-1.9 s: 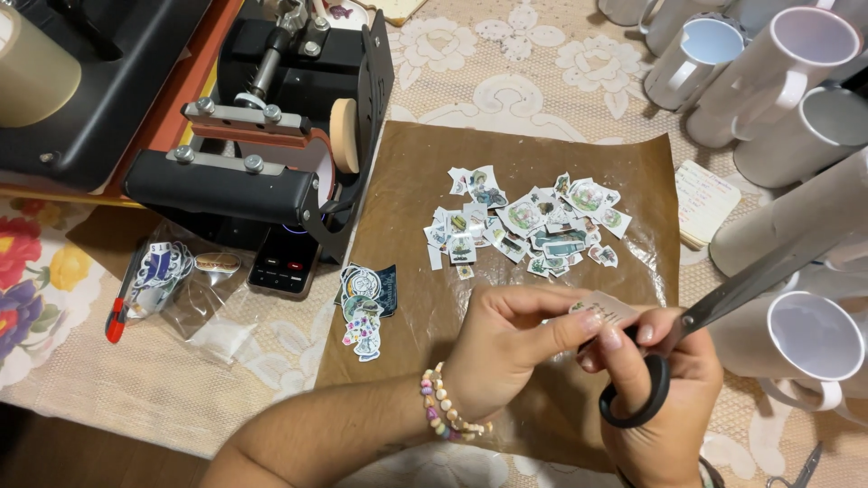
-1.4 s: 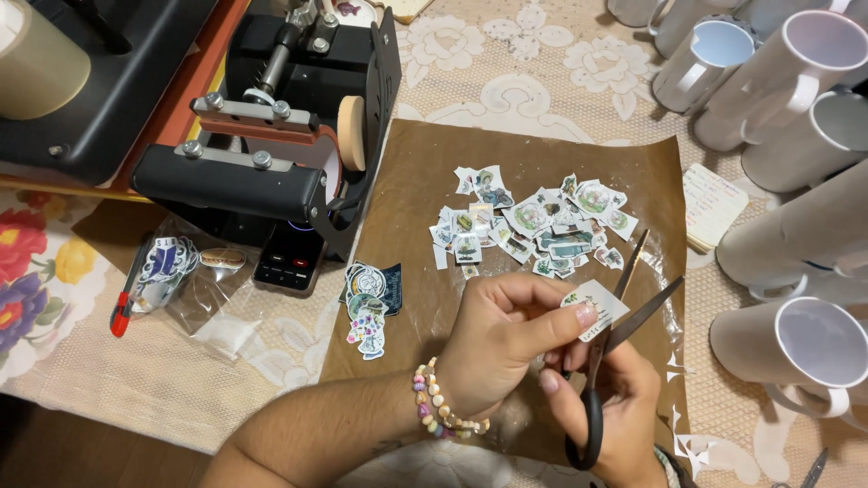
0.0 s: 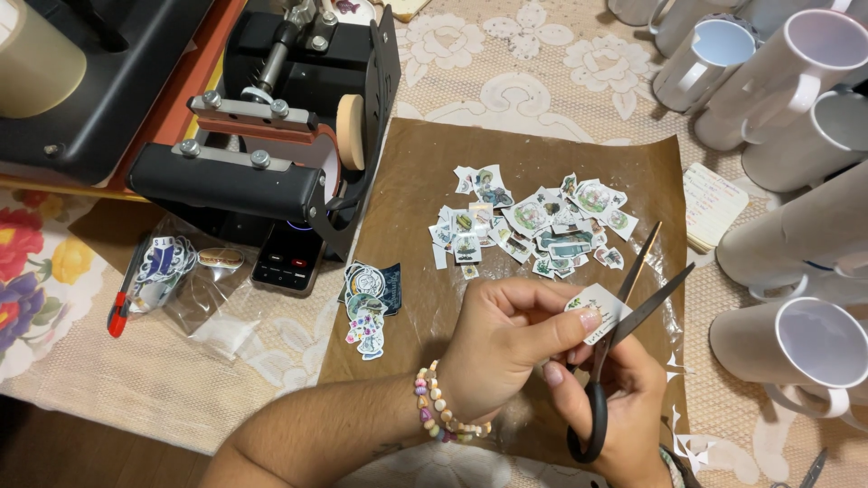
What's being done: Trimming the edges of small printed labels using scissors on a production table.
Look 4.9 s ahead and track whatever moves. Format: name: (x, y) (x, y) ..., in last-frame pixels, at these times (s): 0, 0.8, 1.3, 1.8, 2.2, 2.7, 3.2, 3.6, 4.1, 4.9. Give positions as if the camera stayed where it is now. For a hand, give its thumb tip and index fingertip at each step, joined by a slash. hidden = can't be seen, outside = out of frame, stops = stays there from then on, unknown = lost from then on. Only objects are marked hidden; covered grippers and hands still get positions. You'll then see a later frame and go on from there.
black-handled scissors: (606, 339) (598, 339) (594, 336) (590, 334) (584, 335) (597, 328) (605, 332) stops
small white printed label with green leaves: (598, 312) (585, 305) (584, 298) (580, 297) (574, 296) (587, 288) (595, 302) (593, 302) (598, 308) (582, 306)
left hand: (595, 316)/(595, 322) (593, 312)/(582, 327) (582, 300)/(575, 298) (581, 298)/(571, 293) (577, 296)/(567, 292) (579, 296)/(580, 313) (589, 306)/(583, 332) (591, 305)/(582, 332) (594, 313)/(586, 329) (573, 310)/(568, 305)
right hand: (551, 366)/(575, 365) (549, 376)/(574, 381) (545, 375)/(571, 380) (542, 375)/(569, 381) (537, 378)/(564, 381) (545, 362)/(570, 373) (554, 362)/(577, 366) (553, 359)/(577, 365) (562, 359)/(580, 361) (571, 381)/(588, 383)

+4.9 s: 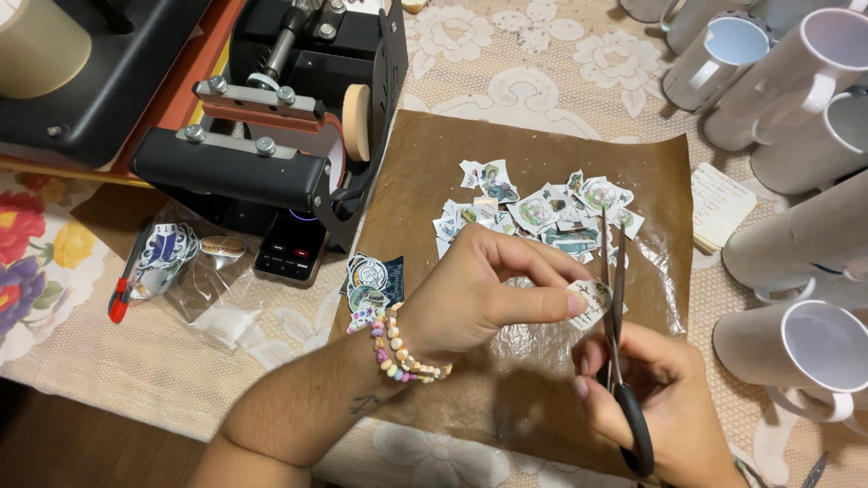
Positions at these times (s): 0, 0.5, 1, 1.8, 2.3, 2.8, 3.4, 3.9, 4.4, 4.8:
small white printed label with green leaves: (589, 304) (586, 314) (586, 315) (606, 308) (596, 296) (595, 301) (596, 305) (586, 304) stops
left hand: (579, 307)/(573, 302) (580, 315)/(570, 314) (580, 318)/(572, 315) (598, 314)/(598, 309) (589, 295)/(585, 287) (595, 299)/(592, 310) (590, 302)/(586, 307) (587, 299)/(579, 295) stops
right hand: (574, 379)/(591, 381) (581, 383)/(595, 383) (578, 384)/(591, 382) (583, 369)/(603, 367) (579, 366)/(596, 368) (570, 368)/(592, 368) (570, 368)/(592, 369) (571, 373)/(591, 373) stops

